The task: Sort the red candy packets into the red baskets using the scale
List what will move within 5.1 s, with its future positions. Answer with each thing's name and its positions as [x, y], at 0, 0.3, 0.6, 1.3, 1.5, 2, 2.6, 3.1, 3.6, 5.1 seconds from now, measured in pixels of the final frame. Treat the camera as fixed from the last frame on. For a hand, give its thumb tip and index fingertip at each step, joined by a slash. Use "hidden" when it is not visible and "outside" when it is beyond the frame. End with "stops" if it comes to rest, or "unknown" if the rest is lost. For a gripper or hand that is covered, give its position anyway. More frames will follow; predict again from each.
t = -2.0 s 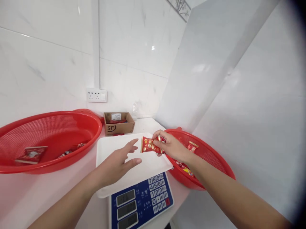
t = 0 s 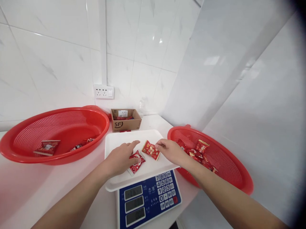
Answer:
red and gold candy packet: [151, 150] [155, 155] stops
red and white candy packet: [137, 162] [137, 156] [139, 154] [139, 153] [140, 153] [143, 153] [143, 153] [142, 150] [142, 151] [142, 154]
left hand: [139, 157]/[141, 142] [139, 155]/[144, 142] [146, 146]/[144, 140] [146, 145]/[141, 152] [147, 146]/[143, 152] [145, 146]/[143, 151] [145, 146]/[144, 150] [143, 142]/[142, 148] [145, 145]/[142, 149] [147, 146]/[142, 150]
right hand: [156, 144]/[155, 147] [147, 151]/[148, 153] [144, 148]/[156, 157] [143, 149]/[153, 158] [144, 149]/[153, 157] [147, 145]/[149, 152] [147, 146]/[148, 152] [144, 149]/[146, 152] [143, 150]/[145, 155] [144, 150]/[149, 160]

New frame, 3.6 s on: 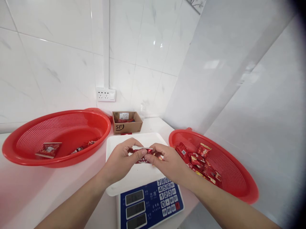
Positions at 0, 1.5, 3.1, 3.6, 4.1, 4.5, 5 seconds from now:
red and white candy packet: [143, 155] [144, 159] [139, 161] stops
left hand: [147, 149]/[144, 152] [149, 150]/[144, 154] [143, 166]/[146, 159] stops
right hand: [144, 154]/[147, 159] [145, 154]/[151, 164] [190, 173]/[184, 163] unknown

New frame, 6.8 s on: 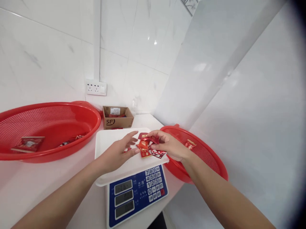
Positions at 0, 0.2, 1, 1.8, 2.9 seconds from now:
handful of red candy packets: [150, 146] [137, 145] [131, 150] [130, 149] [133, 151]
left hand: [139, 147]/[138, 132] [133, 143]/[134, 131] [124, 158]/[132, 157] [128, 156]/[130, 146] [138, 170]/[137, 149]
right hand: [150, 147]/[148, 137] [139, 148]/[134, 135] [137, 146]/[133, 136] [131, 158]/[132, 140] [173, 176]/[165, 171]

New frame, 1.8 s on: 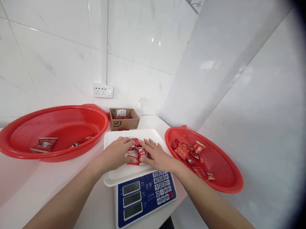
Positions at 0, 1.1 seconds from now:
left hand: [135, 157]/[137, 148] [146, 171]/[144, 150]
right hand: [138, 160]/[139, 141] [182, 179]/[173, 173]

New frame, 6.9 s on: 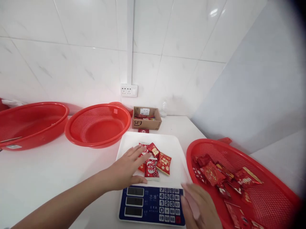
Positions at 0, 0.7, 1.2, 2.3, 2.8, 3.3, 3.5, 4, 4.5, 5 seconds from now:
red and gold candy packet: [164, 163] [160, 165] hidden [161, 165] [164, 164] [149, 177] [129, 147] [109, 163] [104, 149] [99, 133]
red and white candy packet: [151, 169] [151, 169] [148, 168] [105, 138] stops
handful of red candy packets: [148, 152] [147, 152] [149, 151] [154, 148] [155, 144] [150, 173] [127, 147] [83, 138] stops
left hand: [146, 181]/[151, 157] [129, 151]/[139, 146] [154, 181]/[155, 156] [139, 147]/[149, 138] [157, 146]/[159, 148] [160, 184]/[156, 172] [136, 148]/[134, 140] [114, 143]/[110, 129] unknown
right hand: [182, 199]/[180, 187] [156, 171]/[154, 156] unknown

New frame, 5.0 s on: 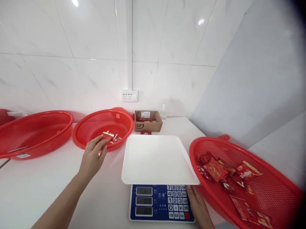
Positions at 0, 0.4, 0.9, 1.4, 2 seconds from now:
red and gold candy packet: [108, 137] [98, 140] stops
red plastic basket: [103, 129] [100, 130] [97, 131] [96, 129] [92, 129]
left hand: [106, 148]/[108, 141] [101, 147]/[106, 144] [91, 148]/[94, 146] stops
right hand: [186, 182]/[181, 179] [186, 180]/[178, 176] [181, 171]/[174, 166] [180, 173]/[173, 168] [181, 173]/[173, 169]

